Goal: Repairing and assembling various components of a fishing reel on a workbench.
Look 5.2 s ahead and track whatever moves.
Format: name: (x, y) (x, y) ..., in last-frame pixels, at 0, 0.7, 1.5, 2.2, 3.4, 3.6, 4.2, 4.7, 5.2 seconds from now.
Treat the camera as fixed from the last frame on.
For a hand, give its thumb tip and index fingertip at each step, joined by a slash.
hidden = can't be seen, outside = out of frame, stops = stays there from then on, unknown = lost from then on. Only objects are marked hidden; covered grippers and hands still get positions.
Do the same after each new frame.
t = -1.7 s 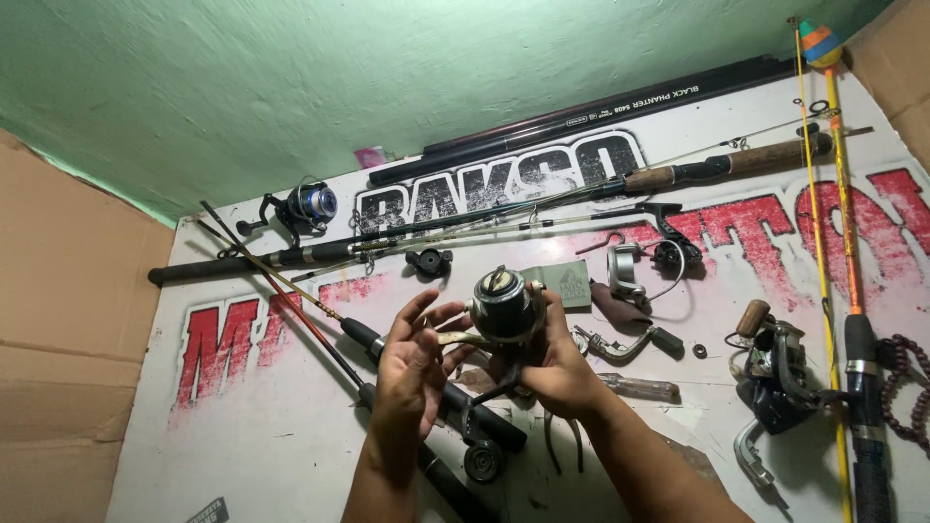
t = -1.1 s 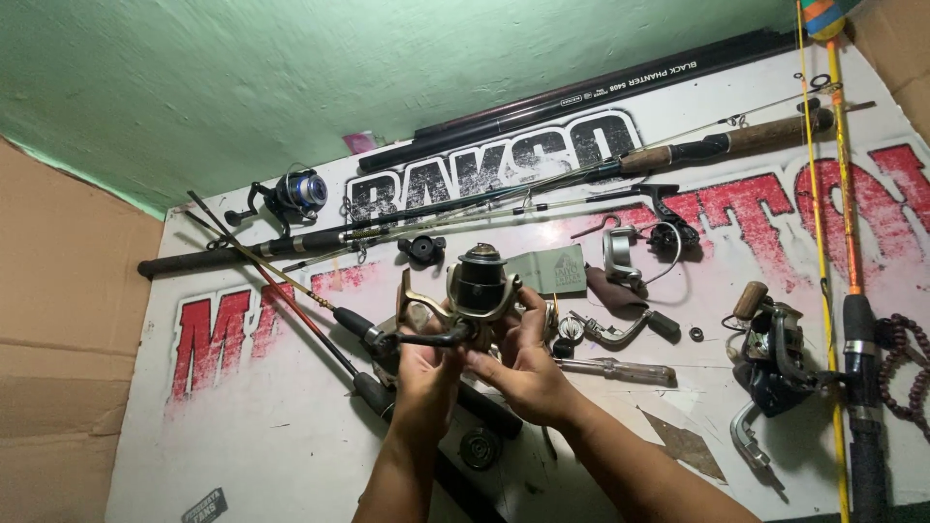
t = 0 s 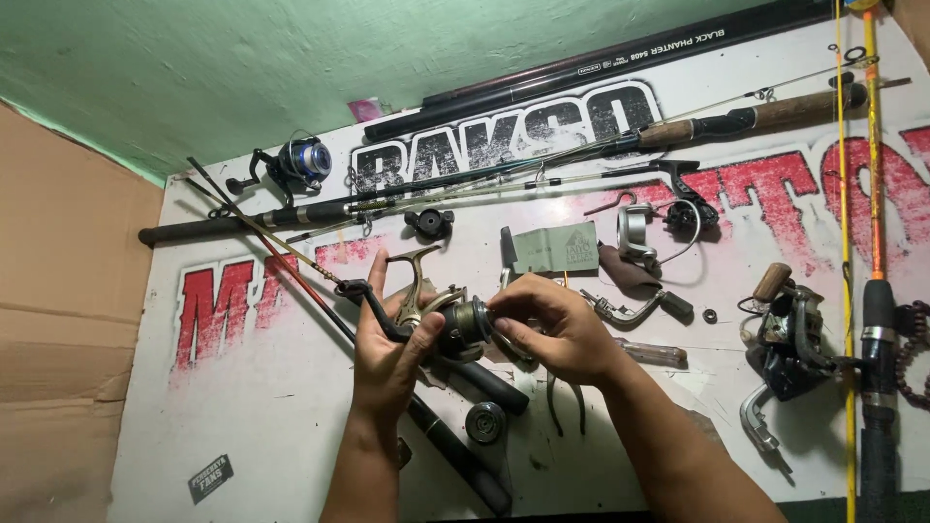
gold and black spinning reel: (436, 320) (438, 320) (440, 318) (446, 316) (432, 285) (418, 273) (430, 265) (442, 260) (435, 249)
left hand: (438, 319)/(377, 256) (435, 304)/(395, 258) (447, 313)/(386, 253) (464, 329)/(380, 260) (442, 296)/(374, 212) (425, 282)/(361, 200) (431, 272)/(379, 202) (451, 279)/(429, 222) (447, 264)/(427, 222)
right hand: (496, 326)/(487, 307) (500, 321)/(487, 317) (499, 317)/(493, 308) (513, 319)/(503, 312) (498, 292)/(491, 280) (485, 284)/(482, 263) (498, 276)/(489, 262) (496, 268)/(493, 254) (491, 255)/(485, 236)

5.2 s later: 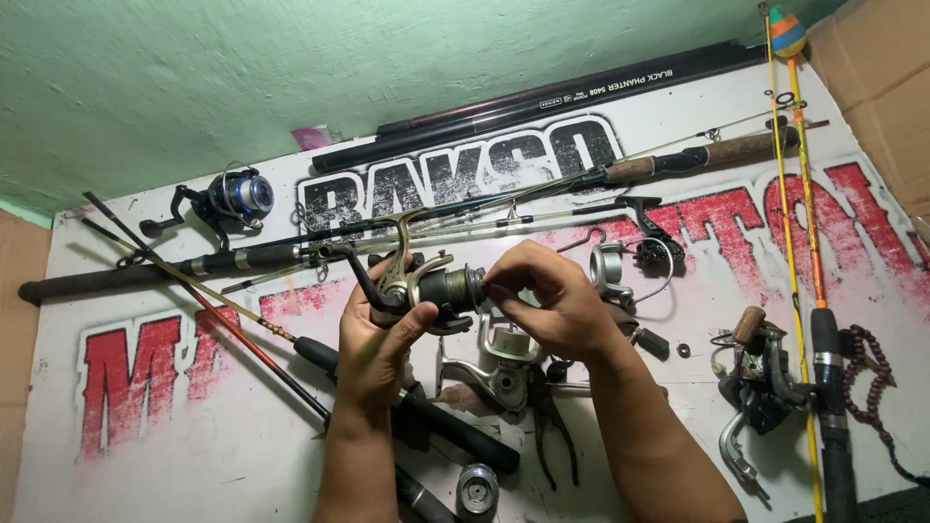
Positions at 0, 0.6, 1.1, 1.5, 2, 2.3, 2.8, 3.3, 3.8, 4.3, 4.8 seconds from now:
gold and black spinning reel: (424, 291) (439, 299) (436, 307) (437, 302) (436, 305) (433, 307) (435, 307) (435, 311) (429, 312) stops
left hand: (439, 308)/(410, 259) (467, 330)/(415, 264) (448, 324)/(419, 280) (455, 319)/(423, 277) (450, 323)/(419, 282) (444, 324)/(415, 282) (450, 328)/(416, 282) (449, 336)/(411, 283) (434, 326)/(411, 284) (446, 339)/(417, 284) (437, 338)/(420, 292)
right hand: (486, 294)/(481, 274) (511, 285)/(505, 289) (508, 311)/(495, 293) (504, 303)/(495, 287) (515, 315)/(500, 295) (501, 307)/(492, 296) (509, 310)/(496, 291) (512, 312)/(497, 301) (500, 307)/(487, 299) (503, 313)/(489, 293) (497, 318)/(487, 315)

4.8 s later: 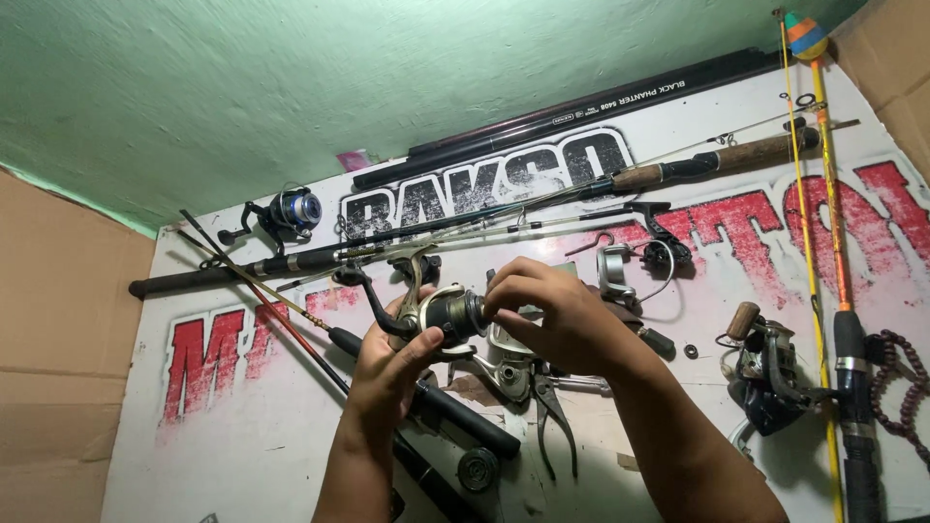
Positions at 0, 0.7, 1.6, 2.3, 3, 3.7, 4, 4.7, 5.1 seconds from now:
gold and black spinning reel: (434, 314) (433, 324) (436, 318) (431, 324) (396, 342) (394, 355) (381, 354) (336, 369) (330, 368)
pair of red and yellow short rods: (341, 363) (341, 363) (341, 363) (341, 363) (341, 363) (341, 363) (341, 363) (276, 367) (281, 367)
silver reel body without spool: (511, 366) (511, 366) (511, 366) (511, 366) (511, 367) (583, 345) (588, 331) stops
left hand: (442, 332)/(433, 292) (462, 349)/(427, 294) (460, 344)/(428, 292) (451, 346)/(424, 293) (418, 364)/(391, 314) (415, 378)/(388, 327) (399, 375)/(372, 327) (359, 383)/(328, 348) (352, 380)/(318, 347)
right hand: (494, 314)/(484, 310) (498, 297)/(484, 294) (508, 303)/(493, 291) (502, 314)/(488, 297) (507, 382)/(495, 341) (608, 341)/(583, 325) (480, 421)/(481, 395) (390, 438)/(391, 403) (408, 414)/(408, 379)

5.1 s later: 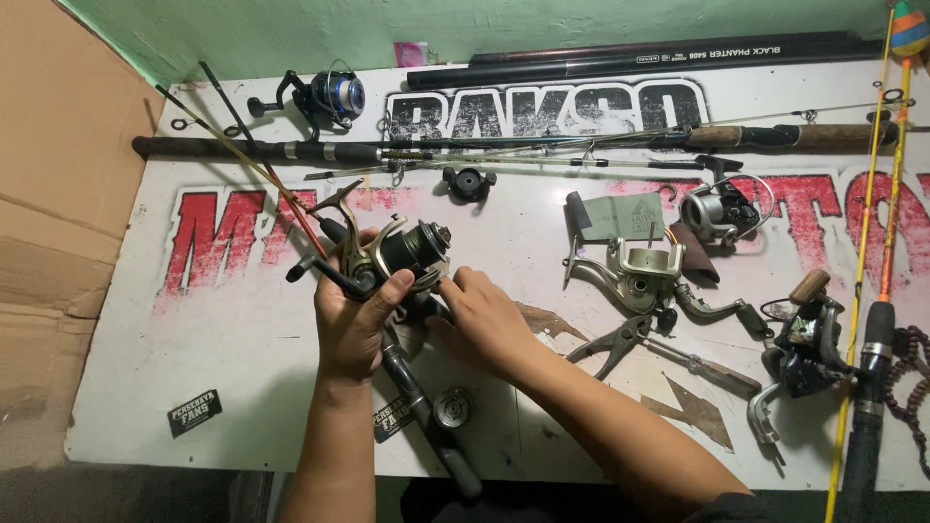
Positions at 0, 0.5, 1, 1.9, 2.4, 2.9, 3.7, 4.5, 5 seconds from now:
gold and black spinning reel: (388, 259) (380, 255) (372, 259) (365, 250) (454, 244) (503, 238) (516, 236) (533, 234) (532, 240)
pair of red and yellow short rods: (334, 247) (304, 246) (304, 246) (304, 246) (304, 246) (304, 246) (338, 295) (273, 234) (260, 244)
gray-brown cloth rag: hidden hidden (409, 312) (466, 262) (483, 295) stops
left hand: (413, 274)/(374, 236) (405, 276)/(358, 232) (396, 276)/(353, 235) (392, 268)/(350, 231) (456, 257)/(433, 226) (381, 243)/(346, 235) (323, 236)/(317, 234) (258, 170)/(263, 148) (288, 266)/(292, 221)
right hand: (440, 326)/(446, 293) (382, 380)/(396, 369) (409, 320)/(409, 312) (479, 268)/(480, 252) (456, 259)/(478, 220) (504, 248)/(521, 227) (515, 241)/(539, 220) (530, 246)/(552, 222) (533, 253)/(553, 224)

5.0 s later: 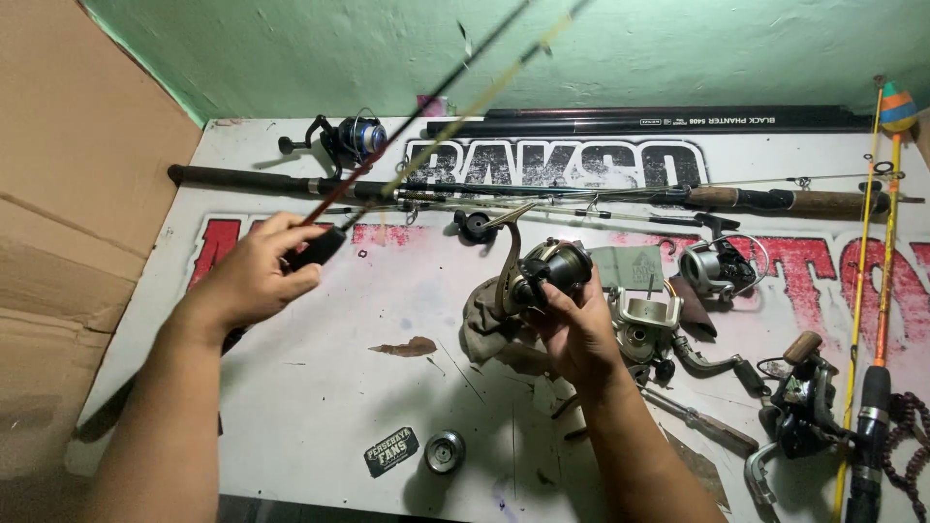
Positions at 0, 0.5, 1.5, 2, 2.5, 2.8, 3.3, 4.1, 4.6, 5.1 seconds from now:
gold and black spinning reel: (545, 273) (541, 276) (549, 287) (568, 280) (567, 276) (565, 277) (581, 274) (533, 284) (506, 294) (507, 297)
pair of red and yellow short rods: (298, 254) (347, 284) (354, 294) stops
silver reel spool: (445, 452) (445, 452) (445, 452) (445, 452) (464, 372) (478, 365) (461, 379) stops
gray-brown cloth rag: (491, 323) (491, 323) (491, 323) (491, 323) (491, 323) (491, 323) (490, 300) (505, 259) stops
left hand: (316, 278)/(324, 237) (366, 303)/(372, 274) (477, 320)/(471, 289) (470, 494)/(469, 390) (484, 395)/(480, 361) (500, 380)/(490, 329) (473, 333)/(489, 293) (543, 303)/(514, 264) (520, 317)/(491, 269) (518, 323)/(490, 272)
right hand: (545, 284)/(564, 260) (536, 289)/(558, 249) (536, 300)/(576, 257) (561, 298)/(594, 254) (563, 290)/(596, 250) (559, 285)/(597, 252) (572, 280)/(612, 246) (561, 296)/(563, 254) (567, 306)/(565, 288) (566, 306)/(559, 286)

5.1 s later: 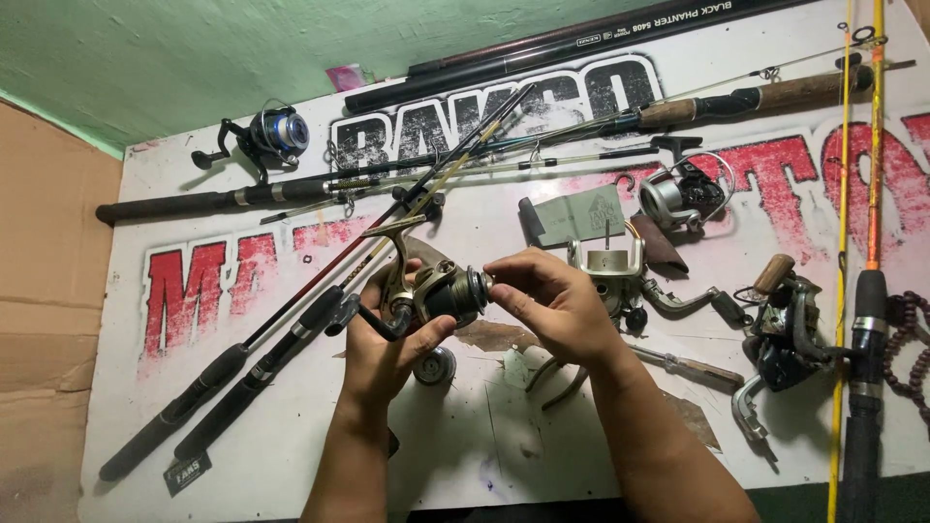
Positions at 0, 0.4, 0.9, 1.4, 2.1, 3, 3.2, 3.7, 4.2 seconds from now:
gold and black spinning reel: (429, 295) (430, 292) (425, 294) (430, 295) (421, 296) (427, 267) stops
left hand: (447, 319)/(414, 266) (446, 319)/(411, 266) (448, 322)/(411, 268) (448, 321)/(408, 268) (441, 322)/(400, 268) (454, 296)/(419, 234) (451, 304)/(423, 243) (445, 299)/(418, 244) (444, 300)/(417, 243)
right hand: (492, 292)/(481, 271) (498, 287)/(486, 274) (494, 296)/(486, 265) (502, 288)/(491, 263) (491, 293)/(480, 274) (496, 266)/(491, 256) (499, 283)/(493, 270) stops

